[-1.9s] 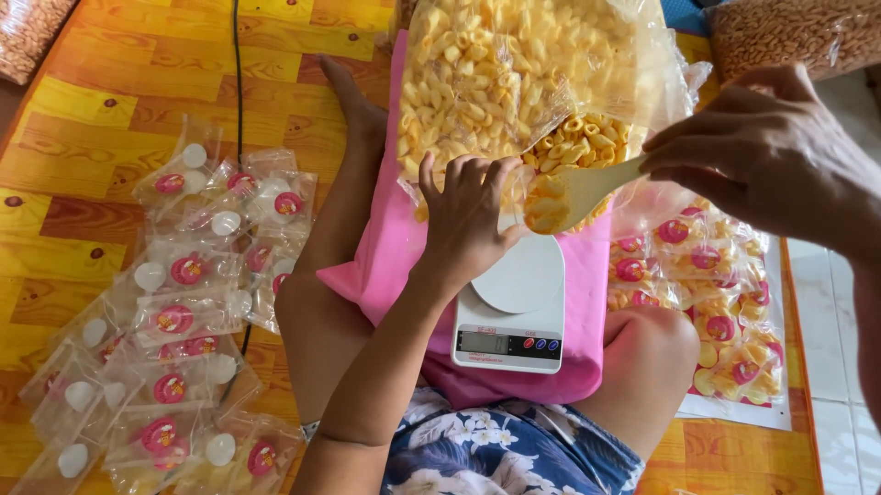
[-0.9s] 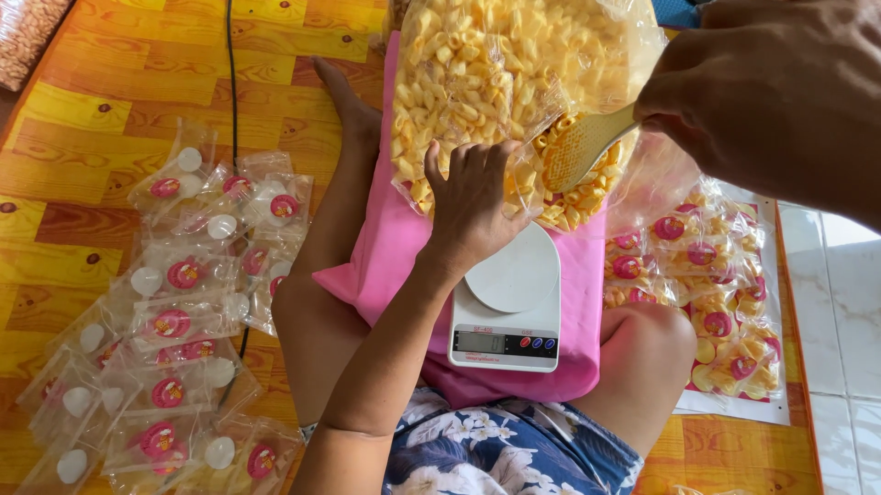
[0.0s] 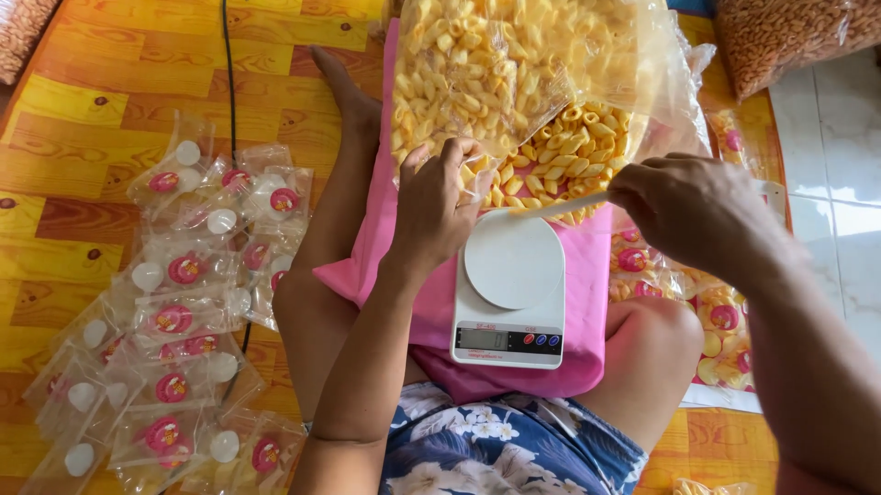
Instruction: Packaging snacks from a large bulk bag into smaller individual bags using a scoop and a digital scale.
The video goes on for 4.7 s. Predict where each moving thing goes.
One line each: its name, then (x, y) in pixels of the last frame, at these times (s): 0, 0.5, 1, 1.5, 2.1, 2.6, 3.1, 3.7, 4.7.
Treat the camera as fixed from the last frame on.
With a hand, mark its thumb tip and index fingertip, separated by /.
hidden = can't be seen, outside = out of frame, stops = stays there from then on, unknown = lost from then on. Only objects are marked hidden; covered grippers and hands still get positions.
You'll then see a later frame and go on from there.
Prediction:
cream plastic scoop: (564, 208) (546, 170) (589, 177) (587, 201) (599, 161) (544, 178) stops
small clear bag with pink label: (472, 179) (456, 183) (479, 198) (501, 195) (487, 198) (474, 262) (517, 284) (528, 290) (536, 290)
left hand: (488, 177)/(473, 149) (496, 190)/(470, 153) (501, 217)/(476, 166) (514, 224)/(495, 161) (523, 220)/(476, 155) (486, 263)/(510, 198) (529, 319)/(549, 245) (550, 337)/(576, 262) (553, 323)/(559, 255)
right hand: (622, 192)/(622, 197) (574, 188)/(572, 186) (626, 203)/(628, 200) (655, 219)/(654, 214) (679, 171)/(673, 168) (563, 219)/(575, 193) (526, 306)/(532, 242) (547, 320)/(541, 306) (553, 304)/(562, 292)

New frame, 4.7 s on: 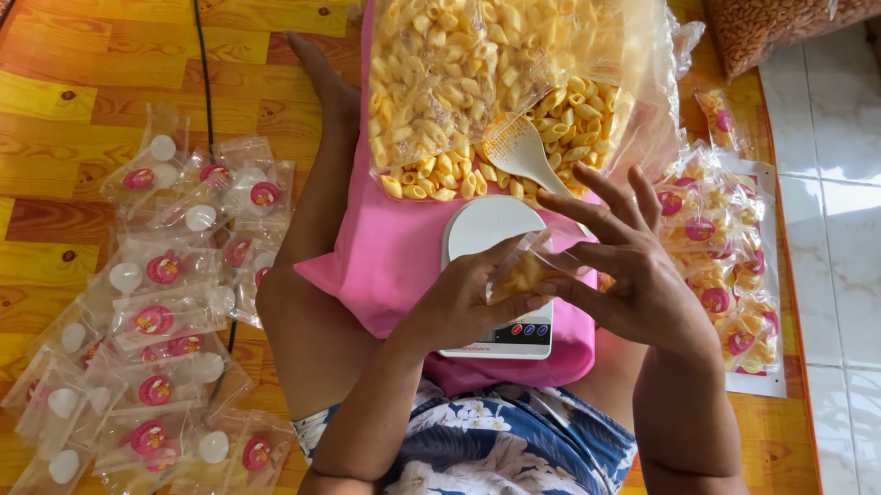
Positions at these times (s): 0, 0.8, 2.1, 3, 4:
small clear bag with pink label: (523, 275) (518, 296) (519, 296) (516, 243) (508, 230)
left hand: (540, 308)/(546, 239) (532, 319)/(542, 259) (505, 283)/(517, 271) (431, 210)/(466, 180) (466, 252)/(447, 219)
right hand: (541, 289)/(549, 276) (563, 305)/(577, 297) (547, 278)/(564, 279) (563, 268)/(579, 223) (544, 248)/(601, 199)

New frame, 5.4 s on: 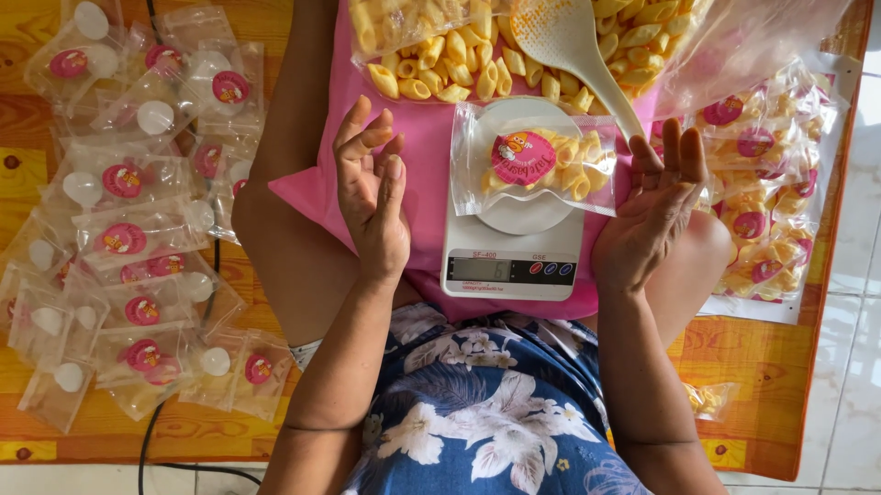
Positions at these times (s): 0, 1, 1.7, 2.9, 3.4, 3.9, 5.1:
small clear bag with pink label: (534, 161) (580, 230) (781, 197) (812, 315) stops
small clear bag with pink label: (134, 237) (134, 237) (134, 237) (33, 123) (475, 232) (484, 280) (478, 324)
left hand: (399, 159)/(389, 130) (510, 260)/(523, 231) (191, 170)/(167, 157) (79, 196)/(87, 177) (450, 368)/(460, 235) (472, 414)/(533, 157) (501, 390)/(520, 267)
right hand: (687, 187)/(696, 130) (562, 254)/(591, 188) (762, 197)/(766, 208) outside (540, 275)/(572, 211) (533, 286)/(550, 229) (522, 328)/(517, 325)

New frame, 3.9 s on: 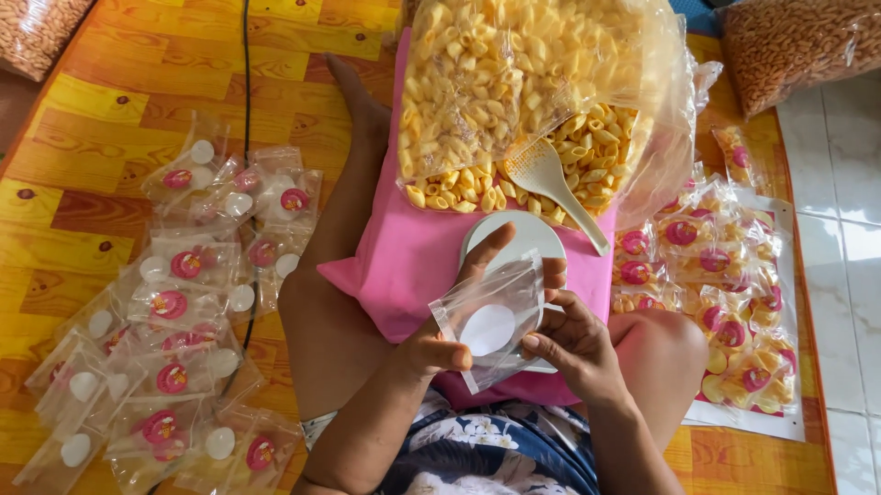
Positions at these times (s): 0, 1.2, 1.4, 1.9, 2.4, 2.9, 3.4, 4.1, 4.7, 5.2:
cream plastic scoop: (552, 184) (552, 184) (552, 184) (552, 184) (552, 184) (552, 184) (572, 159) (478, 181) (571, 139) (596, 168)
small clear bag with pink label: (489, 323) (478, 335) (455, 324) (459, 318) (437, 294) (432, 271) (426, 199) (407, 170) (399, 168) (435, 193)
large clear bulk bag of yellow snacks: (540, 99) (540, 99) (540, 99) (540, 99) (540, 99) (540, 99) (540, 99) (543, 75) (542, 86) (542, 92)
left hand: (476, 371)/(509, 220) (497, 364)/(500, 263) (488, 357)/(483, 253) (497, 355)/(511, 256) (493, 321)/(488, 248) (481, 283)/(471, 237) (483, 215)/(476, 189) (430, 191)/(411, 132) (421, 184)/(386, 100) (469, 209)/(399, 121)
right hand: (530, 340)/(537, 293) (513, 334)/(507, 321) (506, 334)/(501, 327) (507, 346)/(502, 331) (564, 287)/(575, 283) (601, 234)/(608, 199) (634, 197)/(636, 189) (536, 198)/(540, 206) (625, 178)/(626, 175) (641, 196)/(636, 191)

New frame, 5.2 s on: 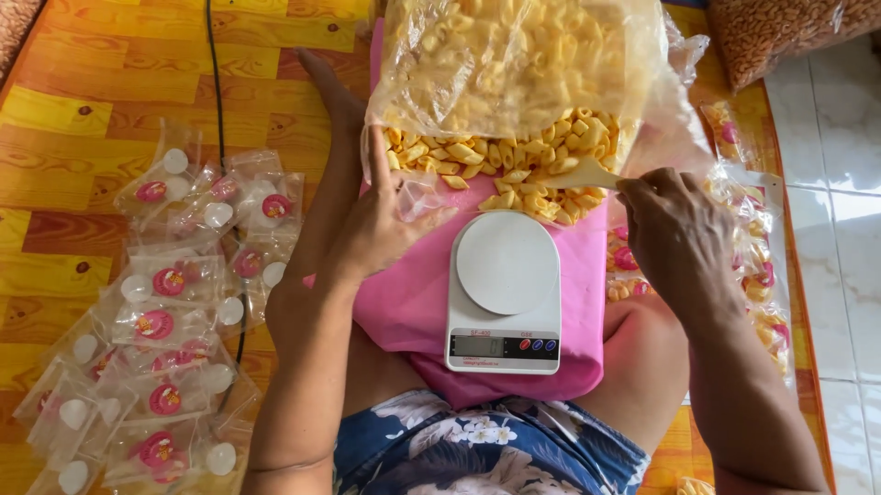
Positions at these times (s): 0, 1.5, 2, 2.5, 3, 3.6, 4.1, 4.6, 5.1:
cream plastic scoop: (581, 176) (570, 195) (561, 182) (535, 195) (439, 212) (480, 218) (475, 221) (543, 196) (550, 202)
small clear bag with pink label: (413, 201) (448, 236) (464, 231) (463, 220) (467, 209) (487, 248) (452, 261) (437, 261) (428, 249)
left hand: (451, 213)/(370, 124) (489, 267)/(471, 194) (497, 247)/(479, 186) (499, 230)/(476, 187) (509, 223)/(455, 164) (500, 256)/(475, 215) (492, 261)/(462, 226) (474, 262)/(456, 230) (466, 250)/(443, 214)
right hand: (628, 190)/(623, 185) (589, 258)/(604, 225) (610, 216)/(616, 195) (613, 229)/(612, 202) (584, 219)/(571, 192) (505, 255)/(500, 241) (535, 257)/(543, 221) (623, 216)/(615, 209) (624, 219)/(622, 214)

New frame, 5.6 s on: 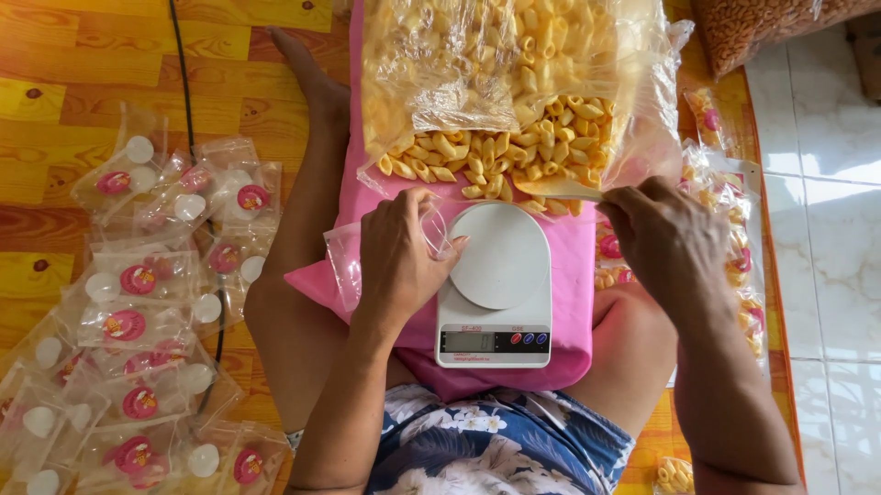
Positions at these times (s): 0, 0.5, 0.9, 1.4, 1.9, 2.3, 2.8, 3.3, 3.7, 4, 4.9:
cream plastic scoop: (564, 190) (569, 184) (538, 230) (513, 233) (562, 200) (549, 178) (553, 182) (534, 227) (527, 216) (526, 207) (542, 178)
small clear bag with pink label: (416, 237) (431, 238) (442, 239) (449, 237) (433, 236) (435, 232) (438, 229) (448, 221) (456, 218) (448, 217) (434, 224)
left hand: (464, 243)/(431, 197) (473, 267)/(441, 195) (473, 258)/(456, 193) (474, 262)/(453, 189) (467, 236)/(435, 191) (475, 239)/(440, 187) (474, 245)/(439, 185) (483, 242)/(441, 179) (487, 242)/(451, 177) (490, 241)/(442, 175) (463, 218)/(434, 189)
right hand: (607, 201)/(613, 198) (607, 219)/(611, 207) (612, 256)/(611, 237) (593, 229)/(583, 215) (614, 197)/(621, 201) (579, 197)/(578, 192) (588, 217)/(587, 208) (603, 253)/(599, 238) (608, 237)/(597, 219) (603, 238)/(590, 216) (584, 190)/(579, 184)

